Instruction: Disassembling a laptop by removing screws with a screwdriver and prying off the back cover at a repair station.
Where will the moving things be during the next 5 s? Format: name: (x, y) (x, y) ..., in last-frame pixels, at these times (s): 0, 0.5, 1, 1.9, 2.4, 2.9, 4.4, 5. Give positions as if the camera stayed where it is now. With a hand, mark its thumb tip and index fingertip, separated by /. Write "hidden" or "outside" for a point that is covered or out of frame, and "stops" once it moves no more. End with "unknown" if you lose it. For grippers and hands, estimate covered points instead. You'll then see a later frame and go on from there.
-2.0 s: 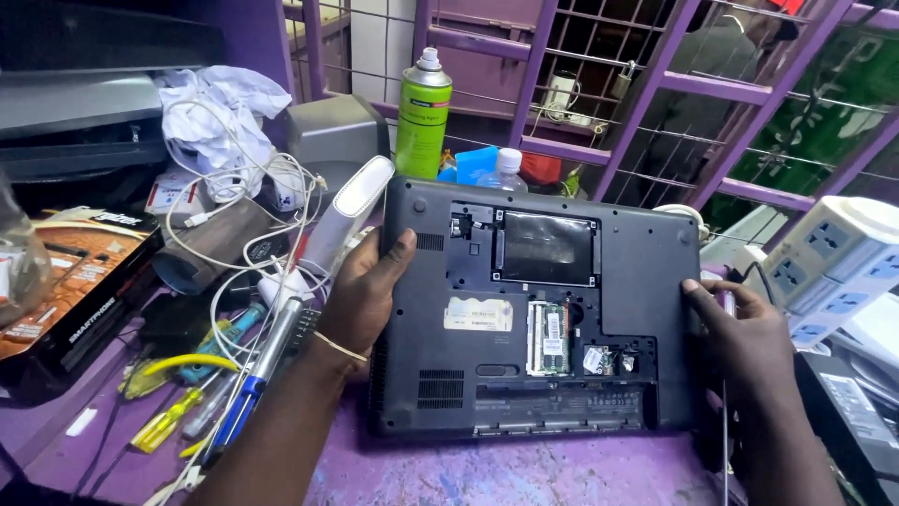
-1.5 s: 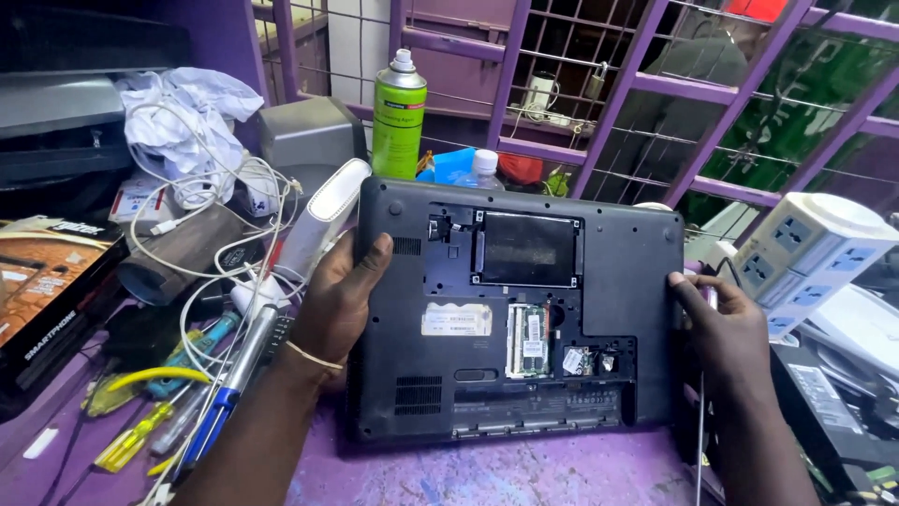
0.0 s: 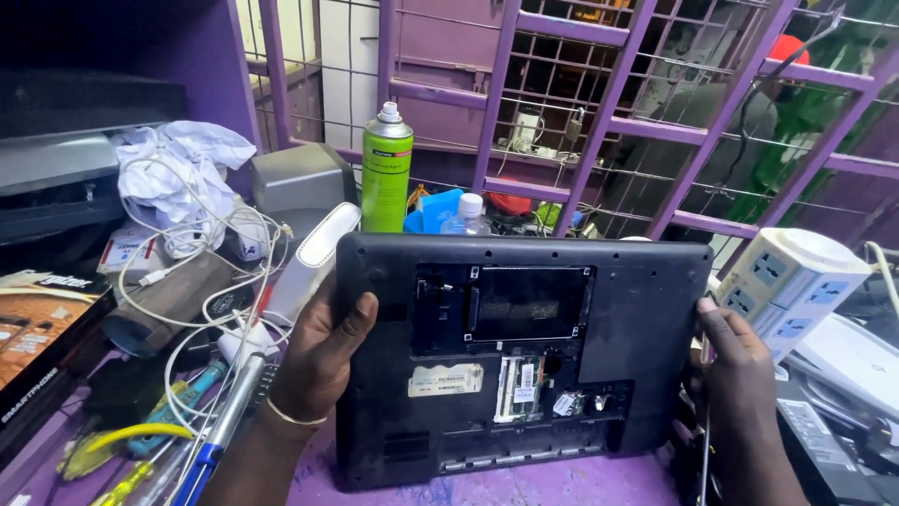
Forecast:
black laptop: (514, 357) (514, 355) (508, 354) (498, 347) (501, 347) (474, 338) (455, 351) (455, 351)
long screwdriver with clear purple handle: (705, 408) (707, 424) (699, 430) (730, 345) (798, 360) (825, 385) outside (779, 483)
left hand: (371, 298)/(381, 247) (386, 315)/(383, 260) (386, 319)/(386, 263) (385, 315)/(387, 263) (379, 297)/(377, 252) (352, 290)/(345, 242) (353, 314)/(351, 260) (352, 314)/(346, 258)
right hand: (704, 303)/(688, 325) (706, 301)/(691, 324) (701, 299)/(689, 320) (868, 464)/(818, 399) outside outside outside outside

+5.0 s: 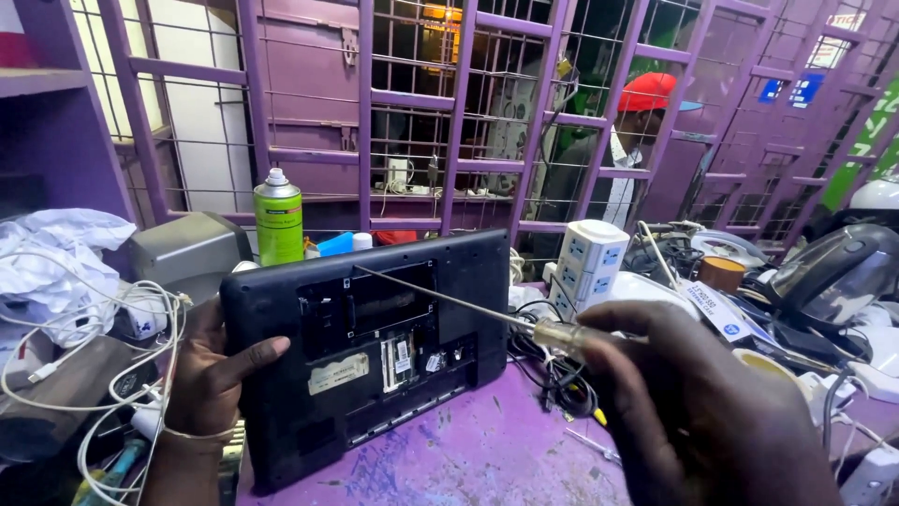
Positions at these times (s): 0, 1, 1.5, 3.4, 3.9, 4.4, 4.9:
right hand: (594, 354)/(582, 337) (557, 356)/(574, 328) (564, 363)/(582, 322) unknown

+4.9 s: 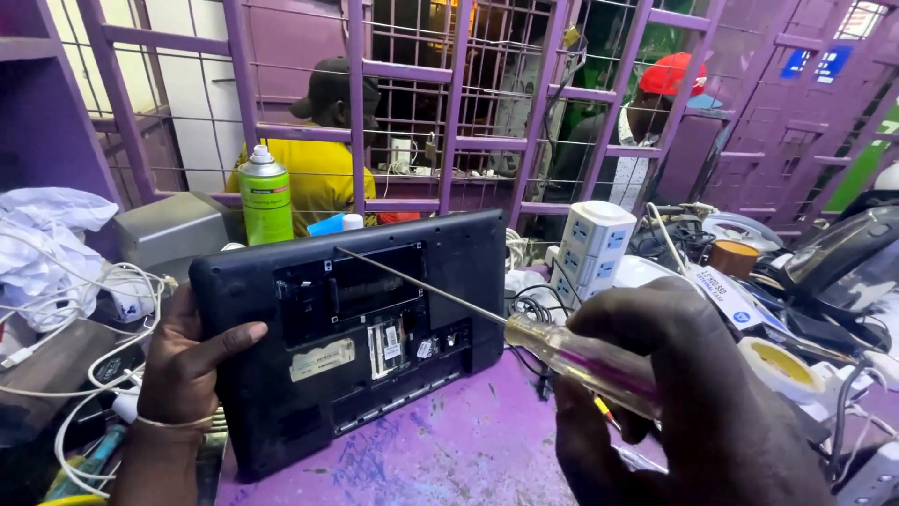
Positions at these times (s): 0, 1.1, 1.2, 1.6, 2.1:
long screwdriver with clear purple handle: (508, 325) (504, 358) (509, 352) (522, 356) (578, 363)
right hand: (564, 388)/(582, 327) (558, 408)/(570, 360) (547, 432)/(590, 367) (569, 394)/(590, 363) (587, 402)/(587, 379)

